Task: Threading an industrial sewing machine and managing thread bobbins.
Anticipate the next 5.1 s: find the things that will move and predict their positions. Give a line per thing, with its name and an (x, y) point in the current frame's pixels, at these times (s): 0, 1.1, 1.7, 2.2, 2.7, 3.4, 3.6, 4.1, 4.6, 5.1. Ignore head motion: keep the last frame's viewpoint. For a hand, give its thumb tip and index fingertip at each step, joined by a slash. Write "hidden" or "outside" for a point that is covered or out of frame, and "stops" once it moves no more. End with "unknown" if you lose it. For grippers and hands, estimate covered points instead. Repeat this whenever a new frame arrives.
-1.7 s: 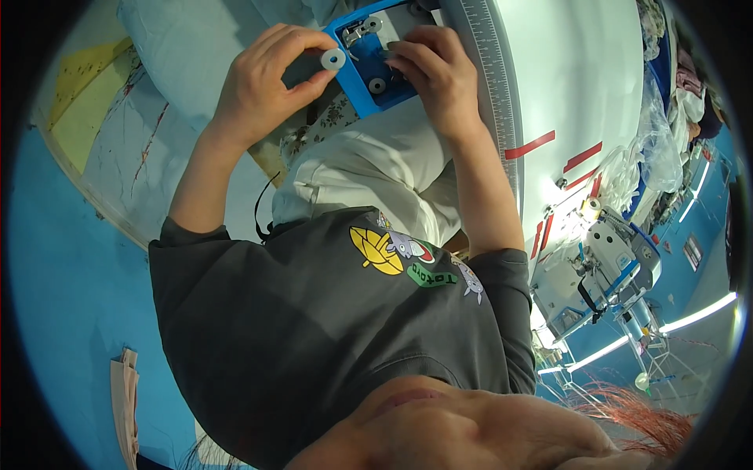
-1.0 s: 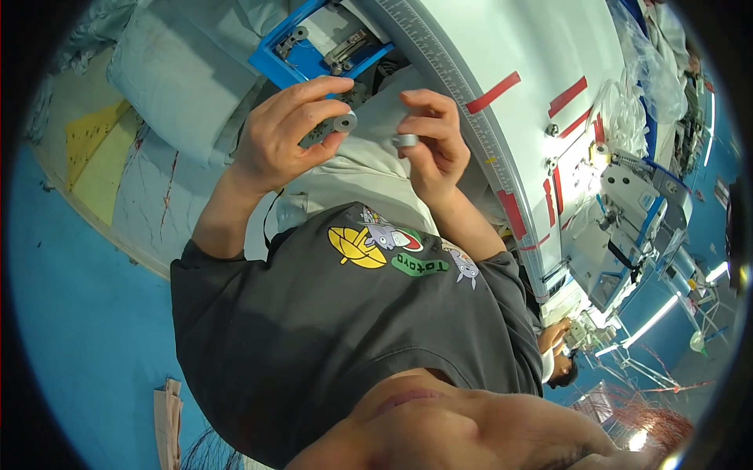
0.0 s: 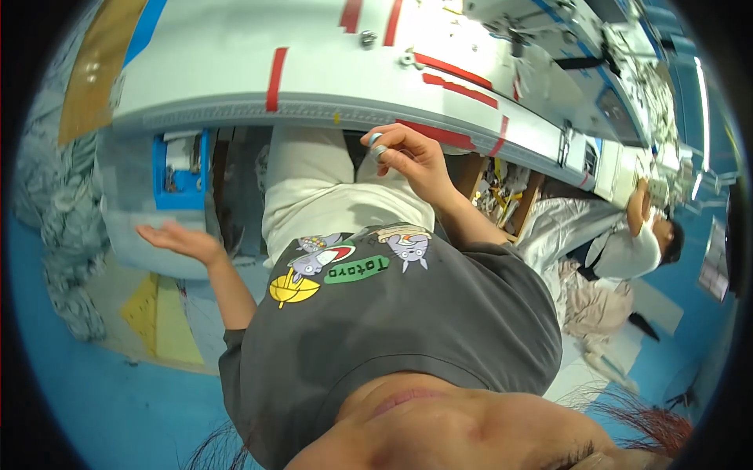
bobbin with pale blue thread: (378, 145) hidden hidden hidden hidden (525, 101) (458, 102) (418, 111) (397, 116) (347, 129)
metal bobbin case: (367, 39) (367, 39) (367, 39) (367, 39) (367, 39) (380, 52) (412, 88) (410, 101) (349, 59) (302, 34)
left hand: (166, 218)/(141, 225) (191, 159)/(198, 144) (253, 157)/(257, 135) (256, 153)/(263, 134) (328, 169)/(337, 151) (382, 61)/(386, 47) (406, 91)/(406, 74) (401, 109)/(402, 85) (301, 50)/(306, 28) (163, 141)/(178, 127)
right hand: (383, 152)/(377, 150) (623, 68)/(628, 69) (633, 67)/(633, 65) (623, 72)/(621, 67) (636, 94)/(638, 87) (546, 98)/(531, 87) (468, 97)/(454, 96) (423, 117)/(416, 109) (401, 120)/(397, 113) (354, 136)/(351, 127)

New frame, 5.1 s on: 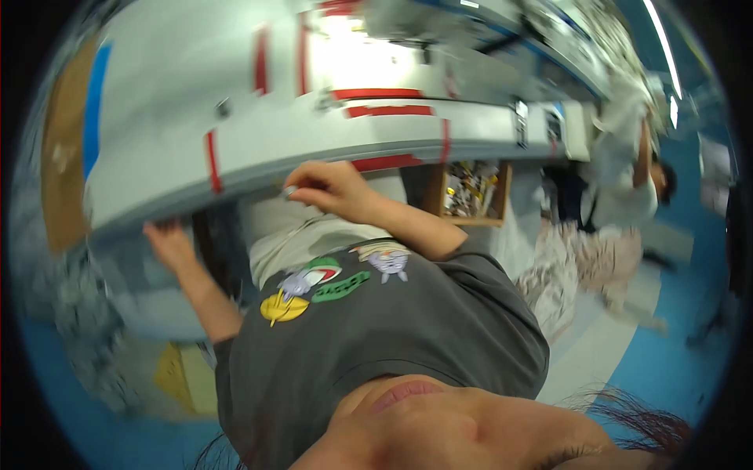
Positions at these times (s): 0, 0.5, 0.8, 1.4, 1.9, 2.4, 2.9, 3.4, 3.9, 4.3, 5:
blue plastic drawer: hidden (168, 248) (161, 273) stops
bobbin with pale blue thread: (289, 190) (277, 209) (261, 221) (247, 227) (257, 227) (256, 226) (251, 226) (252, 233) (257, 232) (254, 231) hidden
silver bobbin: hidden (172, 259) (172, 259) (185, 260) (178, 259) hidden hidden hidden (183, 274) stops
left hand: (142, 231)/(152, 212) (168, 274)/(169, 262) (160, 293)/(152, 297) (190, 261)/(179, 252) (180, 262)/(174, 258) (187, 251)/(179, 240) (172, 234)/(162, 220) (160, 246)/(155, 242) (160, 260)/(153, 254) (157, 268)/(147, 257) (151, 298)/(126, 281)
right hand: (297, 195)/(292, 187) (280, 213)/(277, 207) (262, 226)/(260, 217) (248, 231)/(247, 222) (258, 231)/(257, 223) (256, 229)/(255, 222) (250, 227)/(249, 221) (251, 234)/(250, 227) (257, 235)/(256, 227) (256, 235)/(254, 227) (91, 318)/(95, 315)

